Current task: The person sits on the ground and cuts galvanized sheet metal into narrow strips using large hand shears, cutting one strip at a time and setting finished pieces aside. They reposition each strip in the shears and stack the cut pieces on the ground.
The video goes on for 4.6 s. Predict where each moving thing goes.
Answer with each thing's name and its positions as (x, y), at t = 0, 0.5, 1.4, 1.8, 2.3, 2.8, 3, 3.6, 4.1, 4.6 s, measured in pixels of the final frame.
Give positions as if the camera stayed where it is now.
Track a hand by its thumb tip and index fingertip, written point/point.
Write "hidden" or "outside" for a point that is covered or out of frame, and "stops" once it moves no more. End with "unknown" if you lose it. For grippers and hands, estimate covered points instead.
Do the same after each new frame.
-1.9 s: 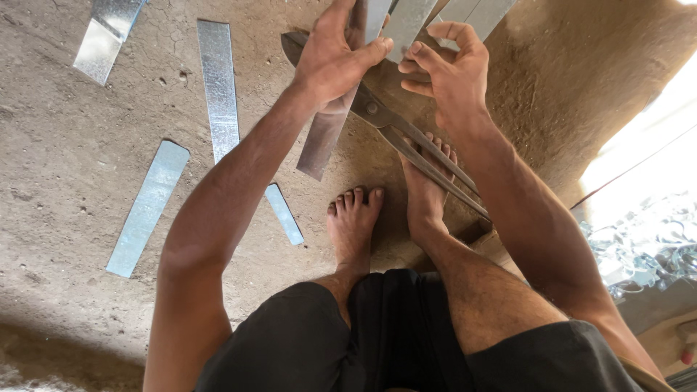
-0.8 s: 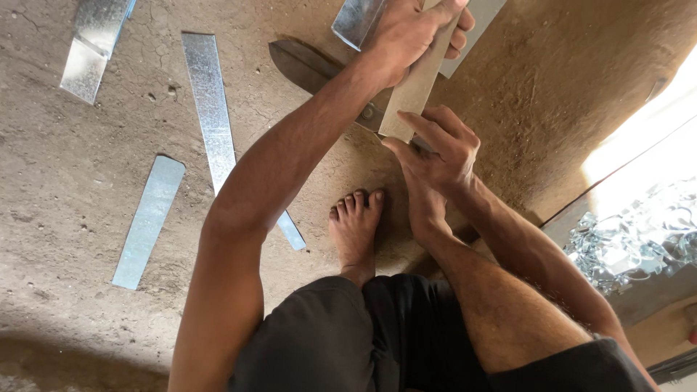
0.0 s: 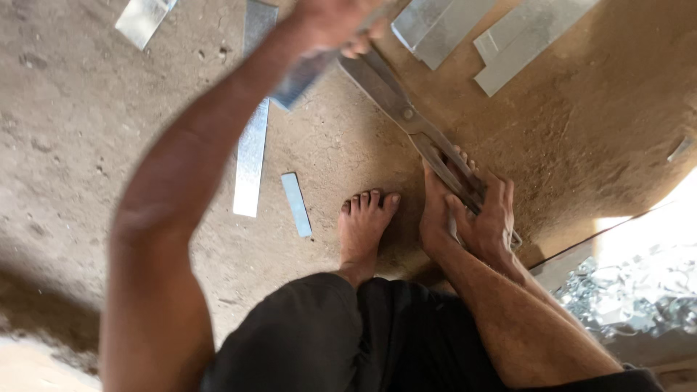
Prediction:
large iron hand shears: (416, 124) (422, 97) (417, 92) (417, 97) (419, 97) (389, 115) (394, 117) stops
galvanized template strip: (332, 38) (255, 45) (279, 97) (281, 101) (283, 100) (252, 108) (258, 107) (230, 94) (352, 57) (424, 55)
long galvanized metal strip: hidden hidden hidden hidden hidden hidden outside outside outside (478, 43)
left hand: outside/(383, 13) (268, 29)/(273, 36) (263, 115)/(271, 73) (267, 120)/(275, 80) (271, 119)/(276, 77) (262, 143)/(231, 101) (268, 149)/(233, 110) (251, 134)/(209, 100) (380, 68)/outside (469, 39)/outside
right hand: (446, 194)/(480, 166) (455, 176)/(470, 165) (485, 194)/(459, 169) (478, 193)/(463, 163) (458, 161)/(471, 159) (433, 171)/(461, 152) (400, 66)/(393, 39) (452, 45)/(422, 54) (445, 56)/(446, 66) (435, 128)/(428, 122)

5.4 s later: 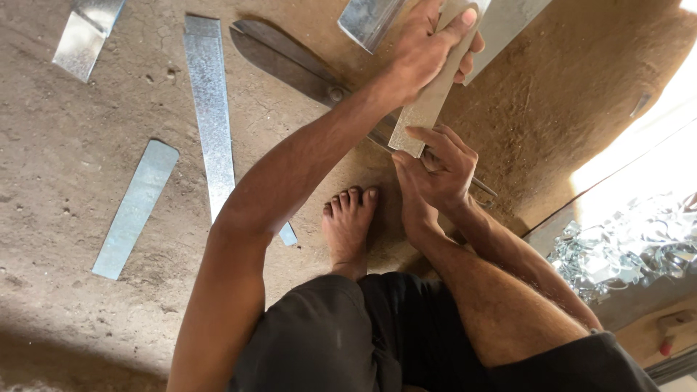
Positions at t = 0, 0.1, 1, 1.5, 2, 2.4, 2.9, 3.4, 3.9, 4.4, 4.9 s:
large iron hand shears: (344, 100) (344, 100) (387, 101) (380, 99) (375, 108) (345, 135) stops
galvanized template strip: (436, 71) (429, 75) (237, 120) (250, 126) (206, 131) (214, 121) (213, 123) (214, 121) (215, 120) (216, 118) (196, 108)
long galvanized metal strip: (463, 22) (461, 14) outside (329, 2) outside outside outside outside hidden hidden hidden
long galvanized metal strip: hidden hidden hidden hidden outside outside outside outside outside outside (384, 5)
left hand: (472, 13)/(475, 5) (459, 15)/outside (228, 143)/(226, 97) (243, 152)/(242, 109) (220, 158)/(195, 114) (232, 153)/(190, 123) (233, 153)/(188, 124) (224, 141)/(193, 125) (213, 129)/(194, 129) (225, 138)/(200, 134) (186, 109)/(185, 108)
right hand: (395, 153)/(412, 128) (395, 159)/(420, 121) (471, 195)/(470, 175) (463, 185)/(467, 168) (451, 182)/(473, 177) (367, 71)/(347, 42) (315, 17)/(310, 9) (460, 74)/(433, 71) (369, 35)/outside (374, 99)/(353, 71) (354, 79)/(355, 76)

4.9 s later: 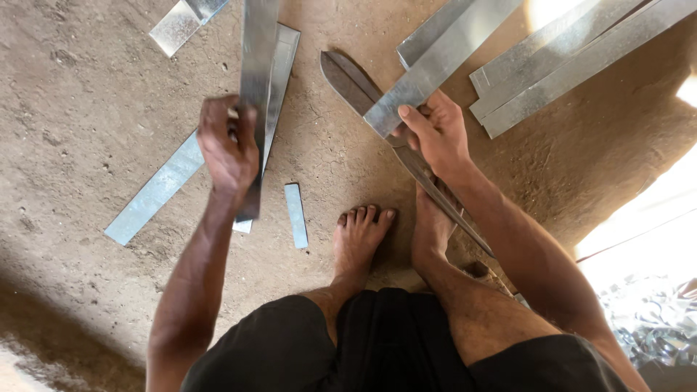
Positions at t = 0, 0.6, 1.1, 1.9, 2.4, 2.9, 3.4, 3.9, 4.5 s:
large iron hand shears: (403, 150) (403, 150) (403, 150) (403, 150) (400, 142) (421, 136) (419, 140) (402, 147) (401, 148)
galvanized template strip: (254, 103) (381, 65) (437, 95) (440, 107) (304, 82) (282, 125) (295, 130) (245, 114) (266, 113)
long galvanized metal strip: (452, 49) (413, 59) (470, 49) (477, 55) (364, 36) (388, 36) (393, 47) (397, 39) (411, 34)
left hand: (245, 102)/(243, 102) (447, 27)/(432, 29) (500, 65)/(477, 59) (477, 64)/(474, 28) (310, 83)/(322, 39) (271, 140)/(278, 103) (287, 145)/(295, 112) (259, 147)/(234, 106) (264, 149)/(242, 119)
right hand: (400, 109)/(401, 107) (376, 109)/(371, 102) (379, 168)/(413, 131) (385, 177)/(403, 151) (451, 230)/(474, 222) (484, 243)/(485, 219) (475, 235)/(482, 229) (457, 225)/(475, 208) (389, 70)/(374, 42)

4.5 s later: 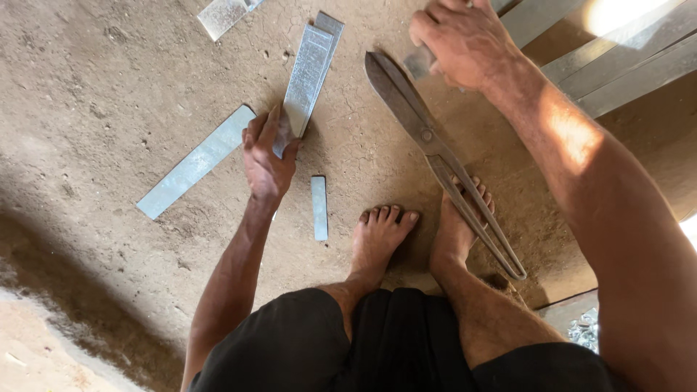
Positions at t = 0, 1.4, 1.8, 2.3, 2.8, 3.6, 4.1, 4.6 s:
galvanized template strip: (301, 103) (296, 107) (303, 95) (304, 103) (302, 108) (297, 112) (351, 114) (510, 109)
long galvanized metal strip: (539, 16) (502, 45) (507, 69) (505, 93) (514, 97) (516, 84) (539, 73) (558, 59)
left hand: (295, 139)/(276, 108) (293, 135)/(271, 126) (295, 140)/(276, 124) (296, 127)/(276, 120) (298, 131)/(277, 123) (299, 131)/(272, 116) (370, 84)/(360, 40) (560, 91)/(550, 20)
right hand: (430, 70)/(418, 41) (478, 66)/(474, 73) (467, 126)/(471, 127) (470, 137)/(470, 134) (478, 139)/(482, 128) (476, 136)/(479, 132) (465, 152)/(471, 147) (478, 168)/(492, 140)

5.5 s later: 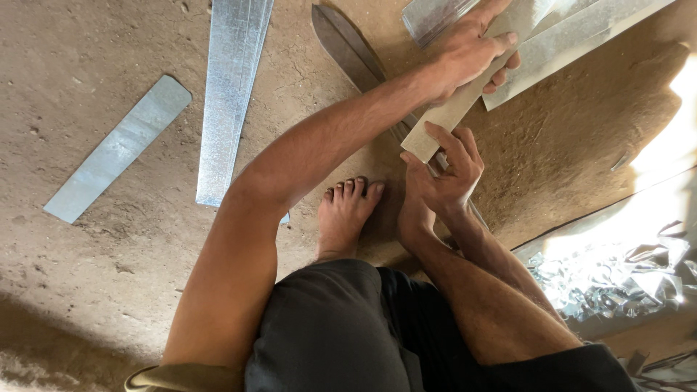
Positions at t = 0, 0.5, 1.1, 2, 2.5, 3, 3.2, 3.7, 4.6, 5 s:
large iron hand shears: (401, 125) (396, 113) (407, 92) (390, 105) (401, 111) stops
galvanized template strip: (470, 82) (291, 21) (262, 78) (224, 83) (225, 80) (218, 47) (222, 68) (234, 99) (411, 40) (466, 92)
long galvanized metal strip: (523, 22) outside outside outside outside outside outside hidden hidden hidden
long galvanized metal strip: hidden outside outside outside outside outside outside outside (463, 19) (518, 40)
left hand: (513, 38)/outside (310, 8)/outside (244, 98)/(251, 53) (238, 126)/(215, 61) (235, 135)/(199, 91) (215, 102)/(167, 51) (228, 108)/(182, 56) (257, 120)/(223, 68) (442, 49)/outside (528, 73)/(523, 20)
right hand: (404, 155)/(430, 126) (441, 206)/(463, 193) (460, 200)/(459, 191) (438, 199)/(462, 190) (358, 4)/outside (431, 79)/(415, 62) (498, 86)/(476, 73) (428, 24)/outside (411, 85)/(409, 87) (425, 175)/(474, 136)

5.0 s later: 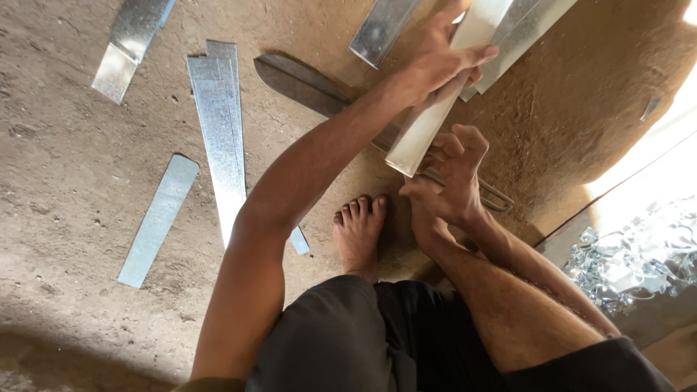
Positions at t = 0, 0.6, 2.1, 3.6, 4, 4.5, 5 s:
large iron hand shears: (381, 133) (381, 133) (403, 112) (375, 124) stops
galvanized template strip: (442, 87) (440, 101) (236, 132) (232, 140) stops
long galvanized metal strip: (485, 20) (482, 34) (295, 34) (339, 21) (355, 23) (428, 16) hidden
left hand: (495, 52)/(478, 2) (477, 55)/(472, 18) (220, 155)/(219, 121) (249, 187)/(212, 162) (246, 177)/(217, 164) (231, 173)/(210, 165) (229, 177)/(213, 164)
right hand: (406, 182)/(444, 132) (392, 178)/(412, 150) (485, 203)/(488, 182) (364, 70)/(347, 45) (338, 31)/(328, 30) (386, 81)/(359, 86) (412, 44)/(390, 9)

